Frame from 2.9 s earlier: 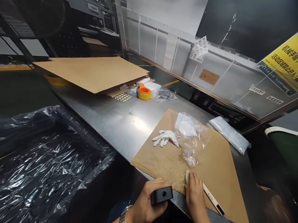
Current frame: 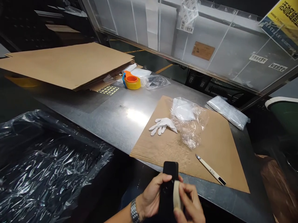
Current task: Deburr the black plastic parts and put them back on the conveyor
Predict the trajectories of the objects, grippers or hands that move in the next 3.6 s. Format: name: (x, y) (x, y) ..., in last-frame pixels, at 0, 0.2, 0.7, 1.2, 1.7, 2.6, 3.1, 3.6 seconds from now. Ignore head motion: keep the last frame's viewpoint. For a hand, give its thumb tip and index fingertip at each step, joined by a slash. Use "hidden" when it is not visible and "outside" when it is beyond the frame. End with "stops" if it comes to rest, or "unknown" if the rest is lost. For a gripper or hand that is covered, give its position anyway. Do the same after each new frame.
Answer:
black plastic housing: (169, 185) (173, 186) (172, 192) (171, 174) (164, 172) (170, 185) (172, 190) (174, 190)
beige wedge-shaped scraper: (177, 196) (182, 174) (182, 169) (178, 183) (173, 197) (191, 159) stops
left hand: (172, 177)/(180, 178) (179, 178)/(181, 168) (167, 168)/(184, 179) (167, 158)/(177, 174) (162, 158)/(173, 172) (172, 193)/(176, 174) (173, 197)/(174, 178) (171, 203)/(176, 178)
right hand: (181, 208)/(180, 187) (184, 181)/(184, 164) (181, 180)/(177, 163) unknown

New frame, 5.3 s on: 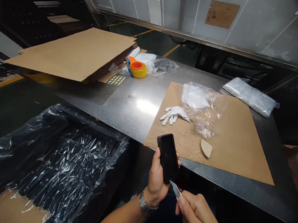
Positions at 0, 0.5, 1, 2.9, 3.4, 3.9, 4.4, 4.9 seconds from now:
black plastic housing: (168, 157) (167, 157) (166, 156) (158, 159) (166, 158) (166, 158) (167, 159) (167, 160)
cream utility knife: hidden hidden hidden (176, 193) (187, 191) (187, 200) (194, 195) (194, 195)
left hand: (160, 146)/(176, 151) (158, 148)/(175, 151) (157, 148)/(175, 150) (147, 157)/(164, 152) (157, 149)/(172, 153) (160, 149)/(172, 151) (159, 148)/(174, 153) (157, 150)/(175, 155)

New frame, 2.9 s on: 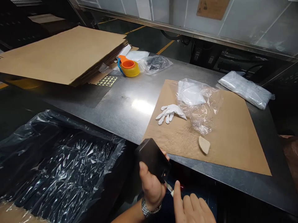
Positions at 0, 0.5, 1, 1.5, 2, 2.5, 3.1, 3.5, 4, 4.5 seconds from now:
black plastic housing: (153, 160) (162, 159) (163, 158) (163, 160) (163, 161) (164, 162) (164, 163) (166, 161) (167, 161) (173, 164)
cream utility knife: (173, 194) (183, 192) (183, 200) (192, 194) (192, 194) (192, 194) (193, 194) (193, 191) (192, 189) (185, 212)
left hand: (141, 160)/(160, 153) (152, 150)/(169, 152) (156, 149)/(168, 150) (154, 149)/(171, 153) (153, 152)/(171, 155) (153, 153)/(172, 156) (154, 154)/(173, 158) (158, 149)/(173, 155) (161, 149)/(175, 156) unknown
right hand: (183, 193)/(177, 184) (180, 192)/(173, 184) (176, 189)/(174, 191) (186, 193)/(184, 181) (186, 193)/(184, 180) (186, 193)/(184, 179) (187, 191)/(185, 179) (189, 190)/(189, 189) (187, 188)/(189, 194) (182, 194)/(182, 219)

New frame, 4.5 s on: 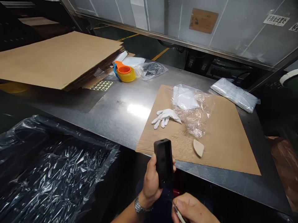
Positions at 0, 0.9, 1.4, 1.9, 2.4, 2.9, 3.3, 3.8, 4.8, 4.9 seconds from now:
black plastic housing: (168, 167) (179, 172) (182, 190) (186, 189) (183, 180) (183, 169) (185, 161) (187, 167) (185, 171) (185, 171)
cream utility knife: (180, 215) (219, 153) stops
right hand: (178, 197)/outside (169, 196)/(167, 183) (187, 160)/(182, 158) (189, 165)/(184, 156) (187, 201)/(185, 162) (193, 168)/(190, 157) (186, 161)/(187, 146) (189, 157)/(189, 147) (187, 161)/(191, 147) (186, 162)/(191, 148)

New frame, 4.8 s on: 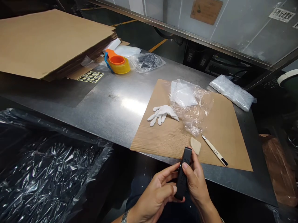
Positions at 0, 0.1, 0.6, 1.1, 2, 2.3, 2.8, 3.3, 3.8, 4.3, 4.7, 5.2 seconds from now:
black plastic housing: (183, 173) (184, 173) (183, 175) (184, 174) (174, 142) stops
small clear plastic bag: hidden hidden hidden hidden hidden hidden (188, 101) (191, 120) (194, 137) (195, 134) (195, 144) (190, 139)
left hand: (179, 188)/(183, 164) (179, 186)/(182, 164) (180, 179)/(182, 166) (180, 180)/(183, 166) (172, 173)/(174, 162) unknown
right hand: (184, 161)/(189, 146) (184, 161)/(188, 147) (184, 162)/(188, 147) (185, 161)/(184, 151) (172, 134)/(180, 126) (187, 107)/(187, 111) (184, 101)/(185, 100) (191, 116)/(190, 115) (198, 146)/(197, 144) (199, 151)/(195, 149) (198, 145)/(197, 153) (195, 144)/(199, 152)

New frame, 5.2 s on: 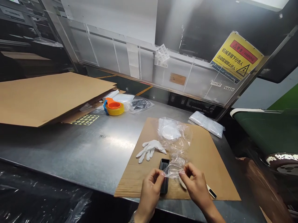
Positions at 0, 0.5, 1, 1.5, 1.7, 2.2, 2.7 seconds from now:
black plastic housing: (163, 177) (163, 177) (172, 181) (167, 188) (166, 190) (154, 200) (157, 181)
small clear plastic bag: (174, 168) (146, 163) (150, 167) (151, 168) (151, 167) (156, 170) (154, 172)
left hand: (164, 172)/(164, 176) (137, 166)/(141, 162) (142, 176)/(144, 174) (144, 178)/(146, 176) (144, 178)/(146, 176) (144, 177)/(150, 174) (154, 193)/(160, 187)
right hand: (178, 173)/(182, 179) (167, 176)/(169, 181) (169, 184)/(169, 193) (167, 187)/(167, 199) (167, 188)/(167, 200) (159, 197)/(161, 211) (163, 185)/(162, 176)

